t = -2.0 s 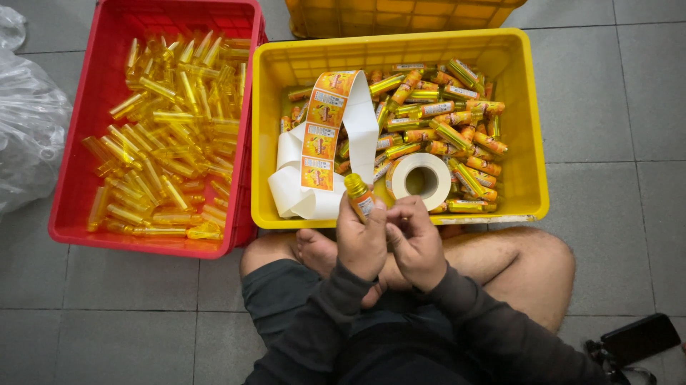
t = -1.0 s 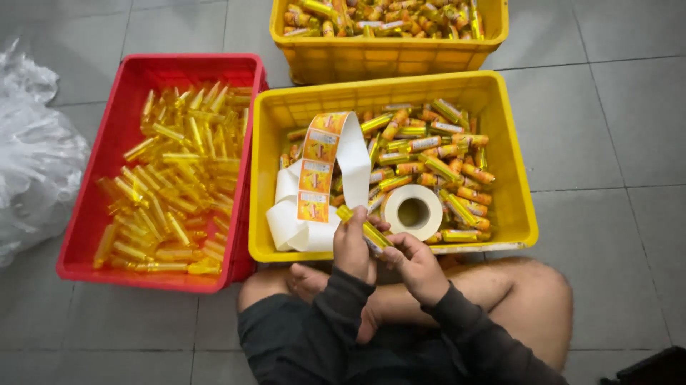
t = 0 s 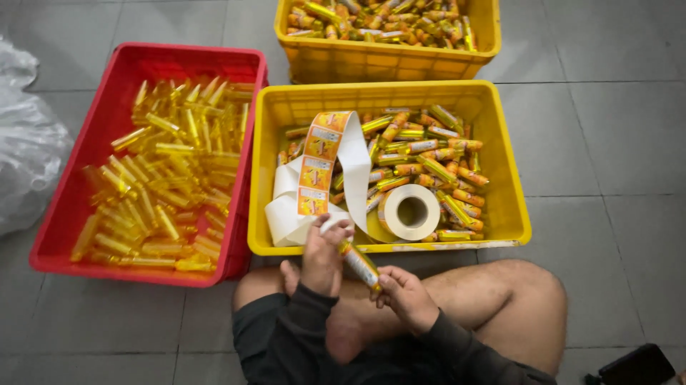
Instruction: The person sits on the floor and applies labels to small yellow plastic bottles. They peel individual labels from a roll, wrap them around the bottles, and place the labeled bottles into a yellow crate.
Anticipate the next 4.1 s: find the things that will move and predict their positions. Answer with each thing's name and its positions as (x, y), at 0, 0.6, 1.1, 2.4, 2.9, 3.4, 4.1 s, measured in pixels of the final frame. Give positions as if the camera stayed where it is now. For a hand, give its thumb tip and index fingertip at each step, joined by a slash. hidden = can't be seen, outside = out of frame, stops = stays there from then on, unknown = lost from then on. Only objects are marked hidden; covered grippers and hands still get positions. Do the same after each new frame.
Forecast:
small yellow plastic bottle: (360, 264) (374, 225) (437, 124) stops
orange Passion label: (313, 202) (313, 202) (313, 202) (313, 202) (324, 175) (325, 180) (382, 176)
left hand: (338, 236)/(328, 214) (313, 235)/(306, 224) (204, 246)/(197, 242) (299, 221)/(288, 203) (313, 209)/(298, 186) (326, 217)/(329, 205) (301, 223)/(307, 204)
right hand: (384, 279)/(372, 275) (388, 247)/(388, 242) (315, 236)/(319, 228) (323, 238)/(330, 221) (331, 228)/(329, 214) (329, 206)/(330, 195) (396, 161)/(395, 164)

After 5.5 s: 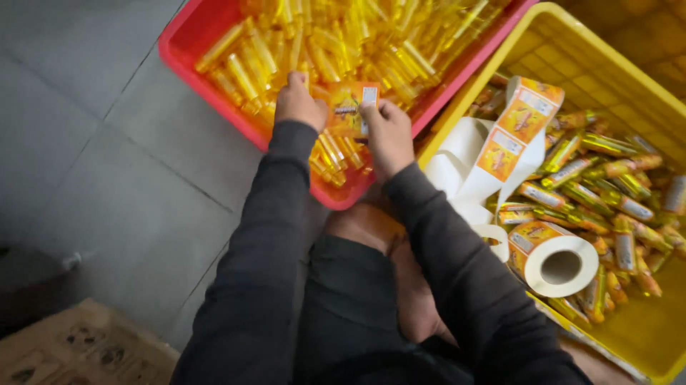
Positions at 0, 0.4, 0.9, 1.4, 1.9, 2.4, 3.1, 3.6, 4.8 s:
small yellow plastic bottle: hidden hidden (535, 257) (657, 325) outside outside outside outside outside
orange Passion label: (352, 109) (511, 241) (682, 346) outside outside outside outside outside outside
left hand: (316, 102)/(304, 80) (318, 109)/(300, 87) (529, 267)/(539, 228) (656, 335)/(666, 280) outside outside outside outside outside
right hand: (364, 105)/(362, 111) (515, 244)/(511, 255) (672, 339)/(677, 330) outside outside outside outside outside outside

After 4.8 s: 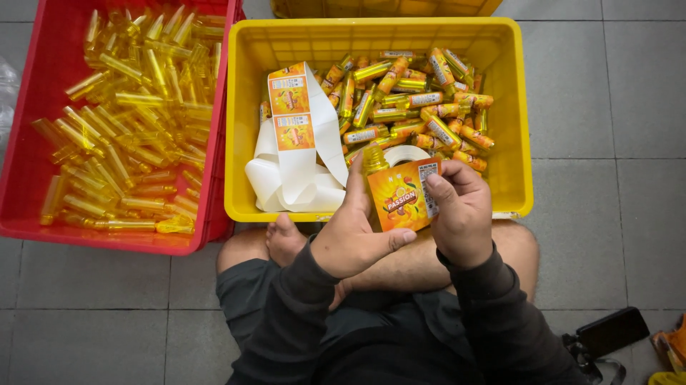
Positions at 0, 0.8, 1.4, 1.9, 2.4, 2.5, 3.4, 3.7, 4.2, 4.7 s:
small yellow plastic bottle: (381, 187) (372, 184) (367, 193) (366, 198) stops
orange Passion label: (405, 196) (401, 196) (395, 203) (394, 205) (389, 206) (388, 206) (391, 210) (386, 208) (391, 205) (386, 207)
left hand: (406, 240)/(364, 150) (352, 176)/(371, 149) (354, 177)/(377, 159) (361, 185)/(369, 163) (343, 178)/(364, 166) (369, 194)/(373, 165) (355, 190)/(367, 168) (379, 214)/(363, 166) (375, 200)/(371, 167) (379, 201)/(372, 169)
right hand: (436, 175)/(433, 175) (428, 181)/(426, 183) (417, 183)/(418, 185) (414, 185)/(412, 188) (412, 190)/(410, 192) (413, 188)/(411, 191) (411, 192)/(408, 196) (411, 191)/(408, 195) (414, 186)/(410, 191) (409, 192)/(408, 196)

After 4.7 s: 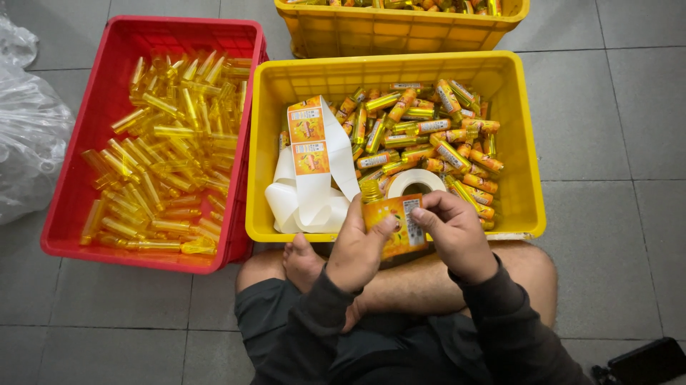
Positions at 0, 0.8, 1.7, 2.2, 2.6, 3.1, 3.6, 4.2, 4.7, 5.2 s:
small yellow plastic bottle: (376, 218) (380, 220) (365, 207) (371, 204) (371, 208) (370, 199) (367, 197) (362, 203) (348, 209) (359, 211)
orange Passion label: (394, 226) (396, 224) (377, 214) (383, 208) (379, 210) (375, 200) (372, 197) (366, 205) (351, 212) (362, 213)
left hand: (388, 220)/(382, 190) (395, 250)/(382, 203) (376, 212)/(368, 187) (387, 221)/(377, 187) (390, 221)/(378, 191) (389, 210)/(375, 183) (379, 206)/(364, 182) (378, 211)/(364, 189) (360, 192)/(355, 196) (383, 210)/(367, 197)
right hand: (416, 211)/(415, 215) (415, 210)/(414, 213) (398, 215)/(394, 216) (404, 207)/(404, 210) (398, 211)/(397, 215) (392, 216)/(393, 201) (389, 215)/(395, 198) (383, 223)/(390, 210) (370, 225)/(382, 212) (387, 215)/(376, 212)

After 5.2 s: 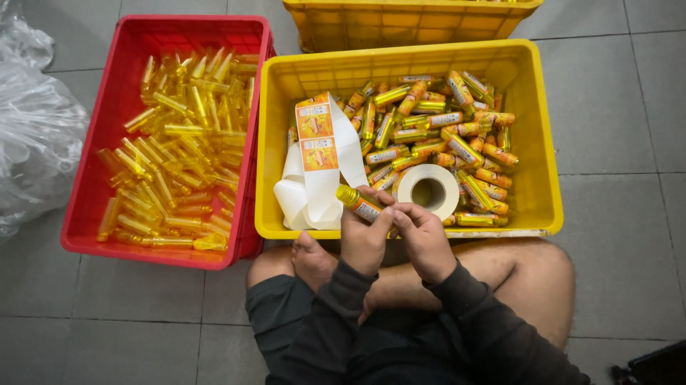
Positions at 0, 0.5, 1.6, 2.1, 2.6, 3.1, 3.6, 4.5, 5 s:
small yellow plastic bottle: (366, 209) (370, 210) (396, 194) (478, 143) stops
orange Passion label: (369, 211) (377, 214) (399, 197) (478, 145) stops
label roll with loose backing strip: (428, 192) (428, 192) (428, 192) (425, 189) (438, 184) (441, 203) (442, 203) (423, 229) (412, 216)
left hand: (391, 207)/(375, 194) (376, 202)/(374, 195) (322, 192)/(324, 186) (327, 157)/(295, 142) (297, 69)/(294, 49) (137, 184)/(180, 82) (48, 176)/(58, 71) outside outside
right hand: (395, 211)/(384, 208) (398, 217)/(394, 207) (418, 200)/(420, 198) (425, 209)/(428, 208) (428, 200)/(425, 204) (394, 200)/(391, 190) (437, 187)/(427, 177) (594, 74)/(547, 41) (585, 92)/(588, 79)

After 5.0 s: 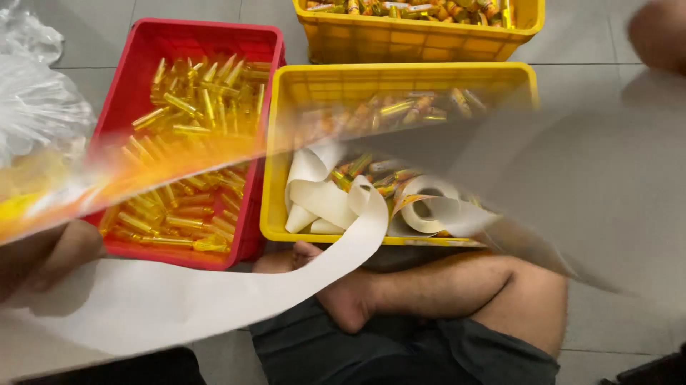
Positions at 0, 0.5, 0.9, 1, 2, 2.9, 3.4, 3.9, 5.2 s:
label roll with loose backing strip: (430, 204) (445, 190) (442, 184) (446, 186) (447, 195) (447, 195) (447, 195) (447, 195) (421, 179)
yellow plastic crate: (405, 153) (405, 153) (405, 153) (405, 153) (452, 150) (454, 163) (443, 159) (422, 151) (380, 141)
left hand: (7, 247)/outside (253, 74)/(230, 23) (348, 136)/(329, 124) (355, 183)/(348, 137) (374, 198)/(373, 187) (383, 197)/(379, 187) (386, 198)/(380, 191) (376, 207)/(374, 202) (324, 168)/(334, 159)
right hand: (580, 97)/(582, 87) (469, 215)/(462, 179) (434, 225)/(439, 203) (437, 235)/(441, 217) (464, 215)/(464, 221) (473, 224)/(475, 231) (465, 222)/(467, 225) (456, 221)/(456, 227) (338, 168)/(337, 149)

